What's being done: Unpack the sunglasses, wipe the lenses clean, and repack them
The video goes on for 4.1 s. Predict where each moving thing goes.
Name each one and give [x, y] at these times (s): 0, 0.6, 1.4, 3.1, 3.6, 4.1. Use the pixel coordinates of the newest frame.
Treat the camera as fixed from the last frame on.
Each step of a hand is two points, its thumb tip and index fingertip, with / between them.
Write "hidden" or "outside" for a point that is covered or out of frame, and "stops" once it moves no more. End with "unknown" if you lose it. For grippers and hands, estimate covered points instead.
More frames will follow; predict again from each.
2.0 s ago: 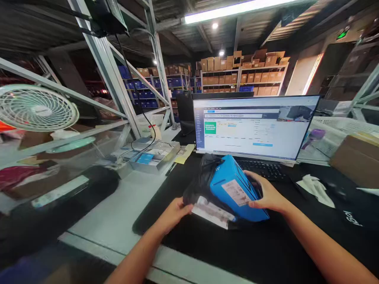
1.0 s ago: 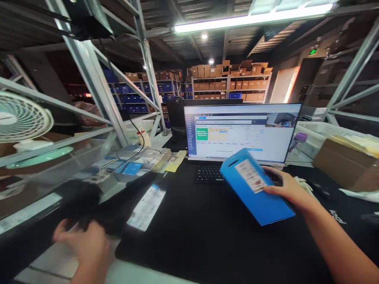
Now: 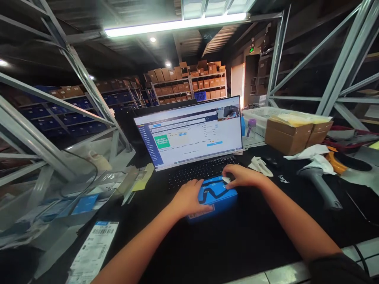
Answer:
blue cardboard box: [212, 198] [201, 200] [196, 205] [188, 199] [164, 238] hidden
black mailer bag with shipping label: [86, 252] [86, 252] [89, 257] [37, 279] stops
small white card: [227, 181] [218, 173] hidden hidden hidden hidden
black glasses case: hidden hidden hidden hidden [193, 226] [196, 238]
left hand: [213, 210]/[205, 179] [208, 200]/[194, 175] [62, 217]/[66, 217] unknown
right hand: [228, 189]/[222, 180] [222, 172]/[220, 167] [207, 198]/[204, 192] [209, 187]/[202, 191] [197, 193]/[200, 180] [165, 230]/[178, 210]

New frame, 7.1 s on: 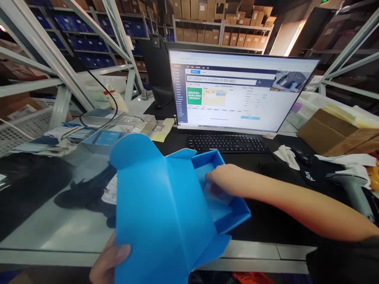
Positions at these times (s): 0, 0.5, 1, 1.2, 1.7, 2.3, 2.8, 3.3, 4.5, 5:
blue cardboard box: hidden hidden [225, 180] [227, 185] [198, 186] [184, 183] [177, 173] [172, 172] stops
black glasses case: [277, 173] [277, 173] [277, 173] [277, 173] [277, 173] [277, 173] [277, 173] [280, 189] [232, 179] [242, 179]
right hand: [223, 187]/[216, 188] [208, 182]/[198, 172] [242, 221]/[237, 200] [220, 243]/[229, 206] [220, 220]/[219, 202] [200, 232]/[192, 214] [188, 202]/[194, 171] [290, 175]/[293, 169] [235, 204]/[232, 207] [260, 192]/[266, 205]

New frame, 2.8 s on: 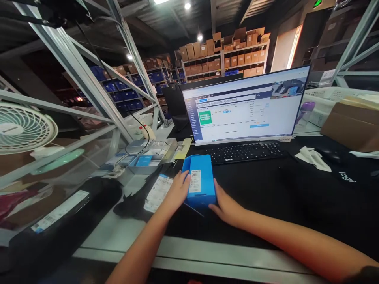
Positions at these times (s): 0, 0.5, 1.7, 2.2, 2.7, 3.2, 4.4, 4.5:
black glasses case: [301, 188] [305, 191] [246, 182] [253, 179] [270, 191] [249, 183] [251, 185] [251, 187]
gray cloth pouch: hidden hidden hidden hidden hidden [255, 176] [293, 164] [293, 175]
left hand: [189, 175]/[188, 171] [273, 244]/[264, 208] [244, 186]/[237, 172] [259, 184]/[232, 165] [272, 212]/[251, 170] [255, 193]/[246, 173] [239, 181]/[244, 185] [241, 183]/[244, 185]
right hand: [211, 209]/[213, 180] [312, 175]/[317, 169] [255, 208]/[255, 213] [274, 191]/[286, 205] [260, 151]/[261, 162] [260, 183]/[255, 171] [299, 166]/[302, 167] [306, 180]/[306, 179]

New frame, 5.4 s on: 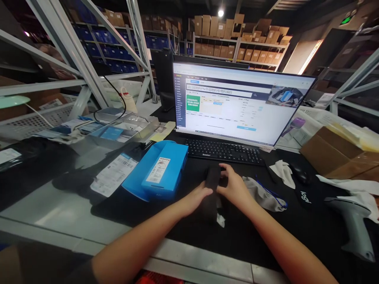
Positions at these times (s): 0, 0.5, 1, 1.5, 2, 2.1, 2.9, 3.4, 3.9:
black glasses case: [213, 193] [216, 197] [213, 189] [210, 182] [212, 193] [213, 195] [212, 192] [214, 183] [216, 182]
yellow lens in white sleeve: [220, 213] [218, 206] [245, 157] [243, 167] stops
white paper tag on string: hidden hidden hidden hidden hidden hidden [223, 178] [244, 167] [236, 199]
right hand: [215, 187]/[217, 166] [222, 193]/[228, 176] [263, 158]/[265, 166] [251, 171]/[256, 173] [222, 203]/[214, 184] [218, 208]/[210, 181] [226, 170]/[226, 172] [254, 159]/[254, 161] [233, 185]/[236, 185]

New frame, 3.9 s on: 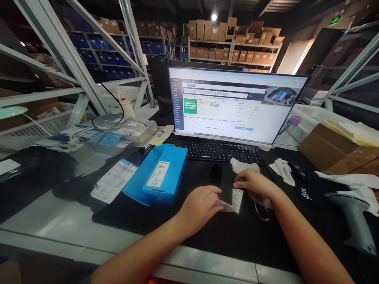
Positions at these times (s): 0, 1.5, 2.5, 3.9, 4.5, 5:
black glasses case: [217, 184] [205, 184] [213, 178] [209, 183] [212, 188] [212, 188]
gray cloth pouch: [261, 199] [261, 199] [261, 199] [264, 192] [267, 184] [213, 194]
left hand: [220, 204]/[218, 203] [201, 192]/[209, 173] [197, 190]/[204, 181] [200, 187]/[201, 171] [221, 210]/[225, 194] [208, 192]/[203, 176]
right hand: [233, 186]/[237, 185] [208, 169]/[205, 158] [230, 201]/[221, 185] [264, 180]/[261, 175] [273, 184]/[274, 185] [220, 205]/[220, 178]

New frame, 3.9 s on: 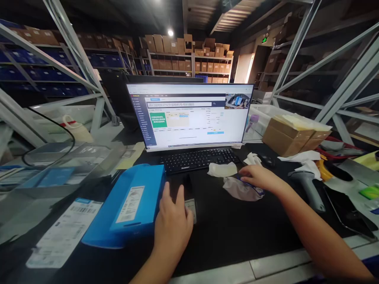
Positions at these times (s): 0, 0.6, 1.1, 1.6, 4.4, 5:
gray cloth pouch: [243, 189] [242, 181] [191, 211] [197, 214] [242, 216] [242, 215]
clear-framed mirrored sunglasses: hidden hidden hidden hidden [256, 156] [228, 180]
left hand: [183, 204]/[181, 186] [208, 221]/[208, 204] [191, 207]/[182, 192] [202, 224]/[180, 193] [230, 231]/[227, 188] [227, 186]/[226, 180]
right hand: [241, 177]/[239, 173] [248, 179]/[249, 180] [200, 221]/[195, 191] [214, 197]/[218, 202] [262, 141]/[258, 142] [235, 158]/[231, 146]

